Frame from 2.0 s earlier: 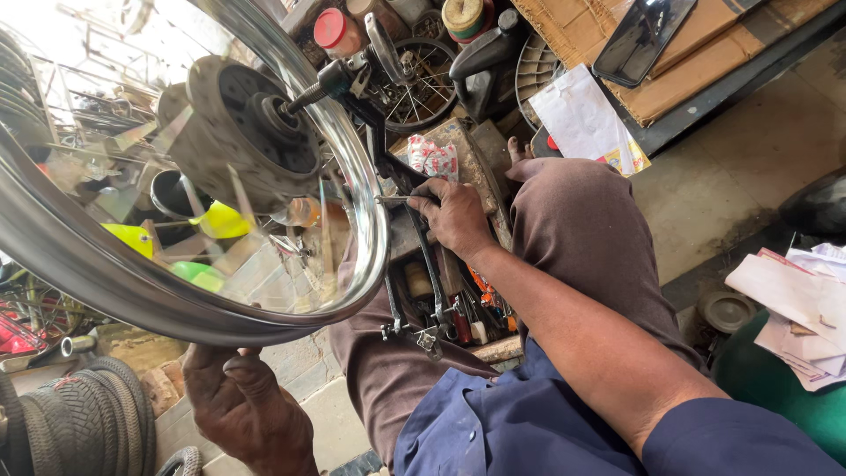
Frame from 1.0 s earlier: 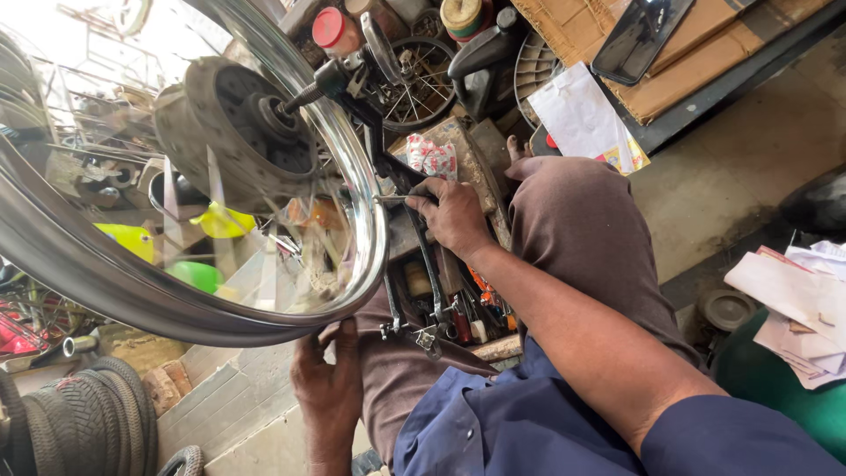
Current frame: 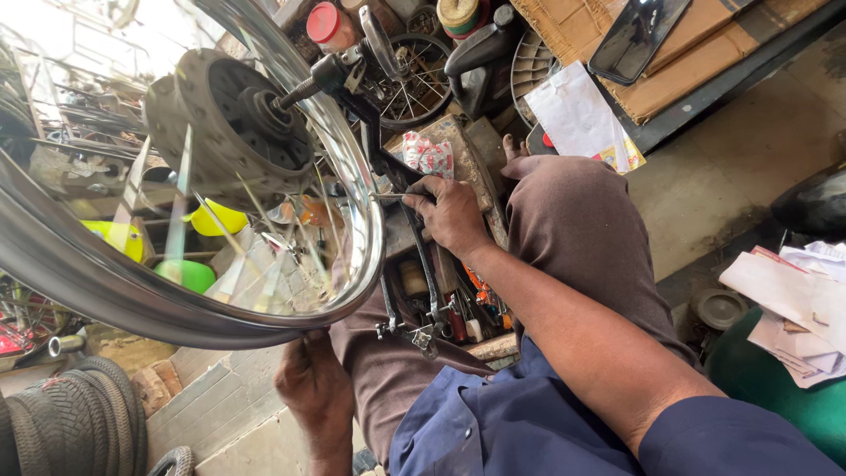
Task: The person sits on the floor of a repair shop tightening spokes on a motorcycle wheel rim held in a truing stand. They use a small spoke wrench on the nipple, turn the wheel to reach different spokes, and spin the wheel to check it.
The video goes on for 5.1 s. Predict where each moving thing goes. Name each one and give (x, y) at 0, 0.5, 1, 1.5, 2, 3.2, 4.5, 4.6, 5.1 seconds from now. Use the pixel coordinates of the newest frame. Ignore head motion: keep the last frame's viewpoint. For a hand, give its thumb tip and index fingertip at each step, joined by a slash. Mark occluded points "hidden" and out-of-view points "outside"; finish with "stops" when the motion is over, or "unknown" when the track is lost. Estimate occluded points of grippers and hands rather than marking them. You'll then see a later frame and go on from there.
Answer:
left hand: (315, 328)/(321, 318) (229, 357)/(222, 341) (236, 336)/(246, 336) (196, 338)/(218, 342) (323, 324)/(311, 311) (188, 374)/(190, 336) (309, 327)/(299, 315) (330, 325)/(325, 310) (332, 318)/(326, 300)

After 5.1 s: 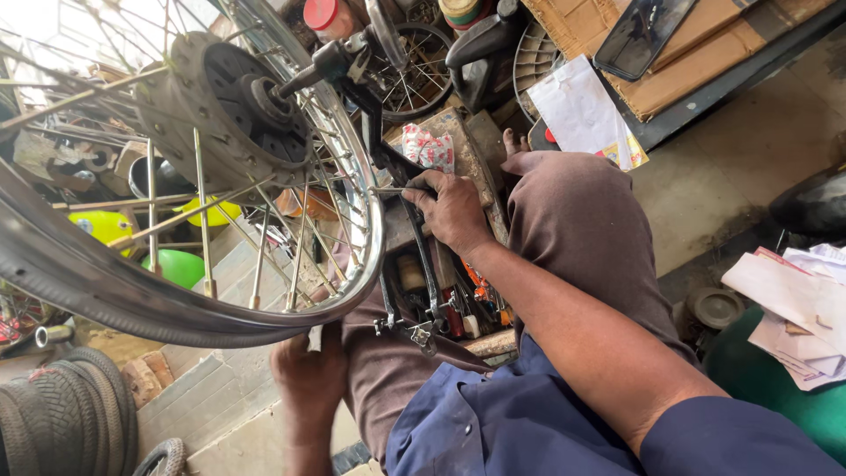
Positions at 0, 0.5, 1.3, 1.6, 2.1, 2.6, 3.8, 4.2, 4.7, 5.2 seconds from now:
chrome spoked motorcycle wheel: (225, 112) (228, 131) (225, 149) (224, 148) (173, 152) (196, 146) (163, 176) (179, 149) (138, 169) (165, 158)
small metal spoke wrench: (389, 189) (399, 229) (376, 229) (375, 219) (366, 246) (370, 211) (378, 223) (372, 217) (375, 239) (374, 217)
left hand: (330, 314)/(324, 296) (344, 231)/(336, 208) (327, 293)/(323, 284) (345, 290)/(326, 274) (194, 292)/(258, 262) (297, 318)/(315, 254) (204, 288)/(268, 267) (241, 303)/(282, 265) (98, 249)/(202, 257) (213, 308)/(255, 245)
right hand: (405, 195)/(409, 192) (407, 217)/(400, 222) (374, 240)/(371, 228) (379, 218)/(377, 207) (368, 249)/(365, 242) (379, 216)/(379, 207) (379, 230)/(374, 222) (372, 218)/(377, 212) (383, 247)/(376, 242) (374, 217)/(379, 208)

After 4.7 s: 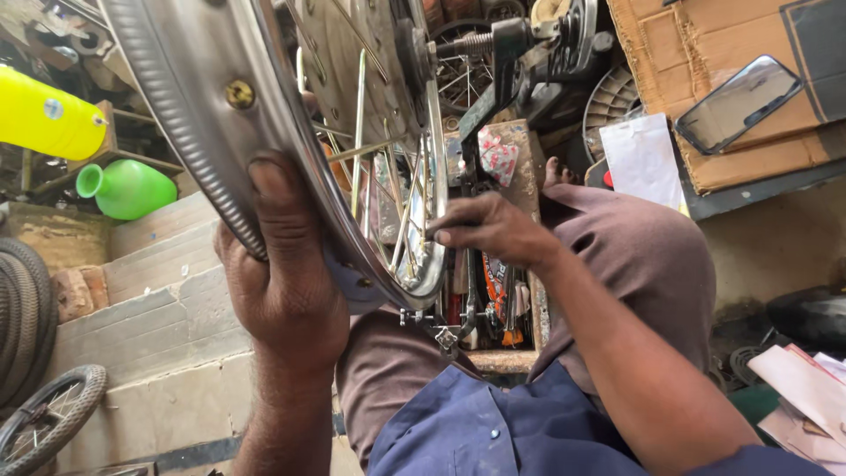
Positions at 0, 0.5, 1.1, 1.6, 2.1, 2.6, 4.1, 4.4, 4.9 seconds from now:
small metal spoke wrench: (432, 231) (435, 208) (439, 219) (440, 207) (437, 222) (435, 209) (436, 220) (463, 206) (436, 217)
left hand: (265, 170)/(334, 208) (338, 269)/(367, 208) (264, 152)/(329, 191) (318, 220)/(351, 201) (273, 160)/(329, 210) (324, 229)/(358, 207) (278, 172)/(331, 207) (238, 96)/(305, 109) (276, 159)/(244, 95)
right hand: (441, 242)/(429, 233) (439, 208)/(441, 200) (442, 232)/(436, 221) (430, 216)/(430, 204) (446, 232)/(436, 223) (443, 222)/(442, 214) (440, 221)/(440, 206) (472, 215)/(465, 206) (439, 224)/(434, 215)

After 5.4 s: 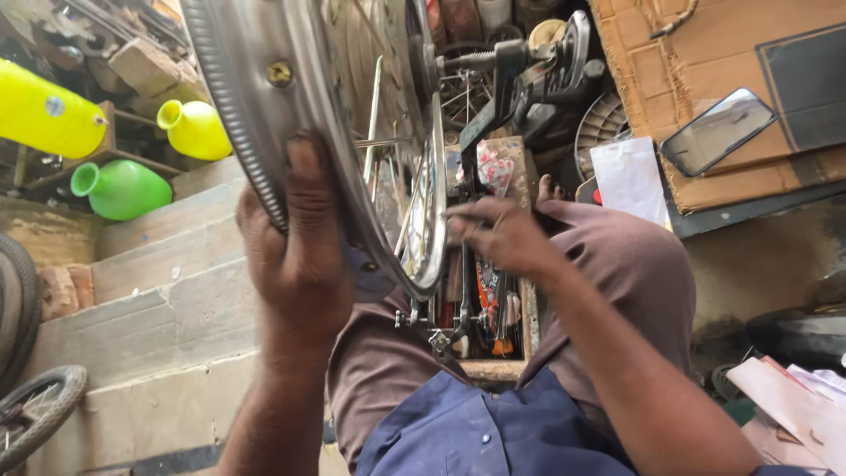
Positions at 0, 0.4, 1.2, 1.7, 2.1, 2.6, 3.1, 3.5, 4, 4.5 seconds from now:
small metal spoke wrench: (451, 217) (431, 231) (434, 231) (436, 232) (445, 216) (431, 241) (430, 230) (464, 212) (416, 249) (449, 202)
left hand: (302, 147)/(343, 186) (288, 128)/(338, 166) (321, 185)/(357, 196) (318, 162)/(316, 141) (288, 132)/(330, 177) (312, 173)/(349, 203) (339, 245)/(367, 224) (318, 236)/(353, 223) (298, 196)/(312, 143) (354, 268)/(377, 235)
right hand: (454, 222)/(452, 213) (435, 242)/(428, 232) (441, 235)/(437, 231) (438, 234)/(431, 233) (450, 222)/(442, 221) (438, 250)/(429, 239) (431, 241)/(436, 241) (465, 218)/(459, 215) (425, 258)/(418, 249) (436, 217)/(439, 212)

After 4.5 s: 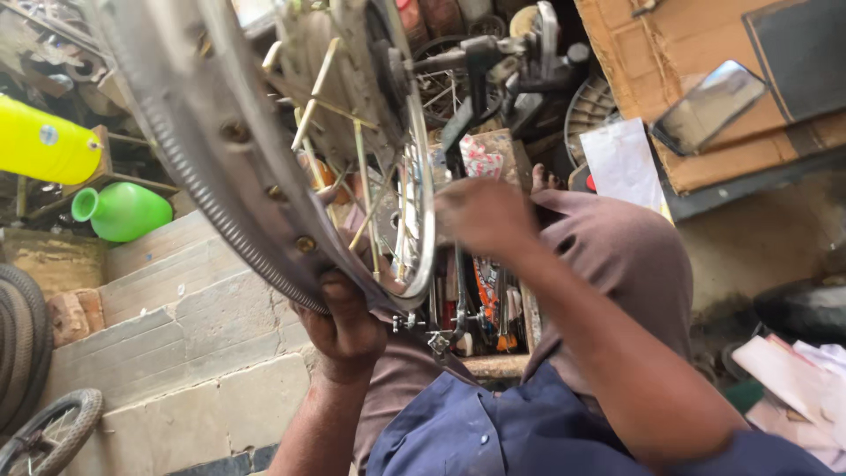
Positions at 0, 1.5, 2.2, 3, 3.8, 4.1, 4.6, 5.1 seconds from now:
chrome spoked motorcycle wheel: (304, 99) (320, 89) (315, 104) (324, 75) (359, 71) (370, 70) (402, 69) (386, 81)
small metal spoke wrench: (436, 202) (406, 259) (438, 218) (424, 216) (488, 183) (470, 180) (481, 185) (470, 192)
left hand: (333, 281)/(359, 244) (311, 294)/(353, 246) (384, 280)/(378, 238) (389, 270)/(404, 248) unknown
right hand: (424, 219)/(427, 213) (417, 267)/(410, 253) (441, 225)/(436, 210) (433, 227)/(425, 213) (492, 190)/(487, 182) (477, 187)/(477, 178) (473, 191)/(475, 185) (467, 194)/(474, 191)

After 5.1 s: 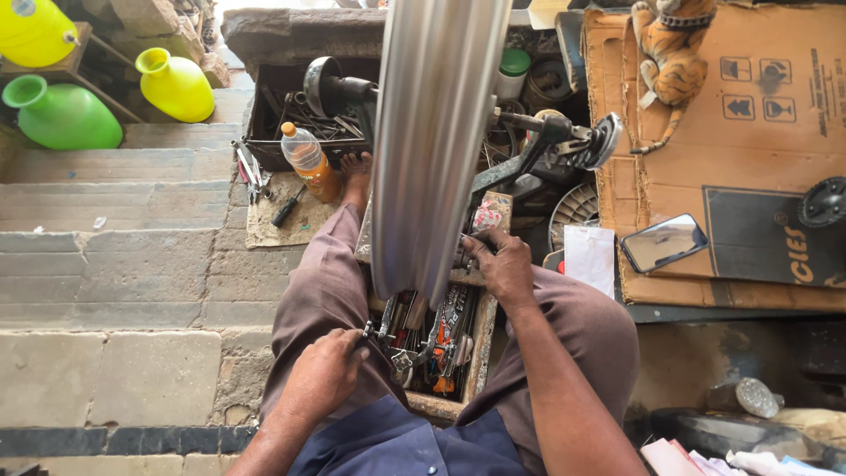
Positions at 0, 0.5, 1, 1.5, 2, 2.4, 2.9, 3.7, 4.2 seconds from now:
chrome spoked motorcycle wheel: (434, 119) (405, 112) (402, 107) (402, 106) (402, 106) (401, 103) (401, 102) (396, 100) (409, 94)
small metal spoke wrench: (467, 239) (453, 235) stops
left hand: (363, 349)/(358, 333) (361, 310)/(353, 295) (375, 309)/(370, 299) (390, 316)/(381, 295) (386, 312)/(381, 298) (381, 309)/(380, 296) (377, 311)/(377, 300) (374, 313)/(377, 301) (388, 303)/(384, 289)

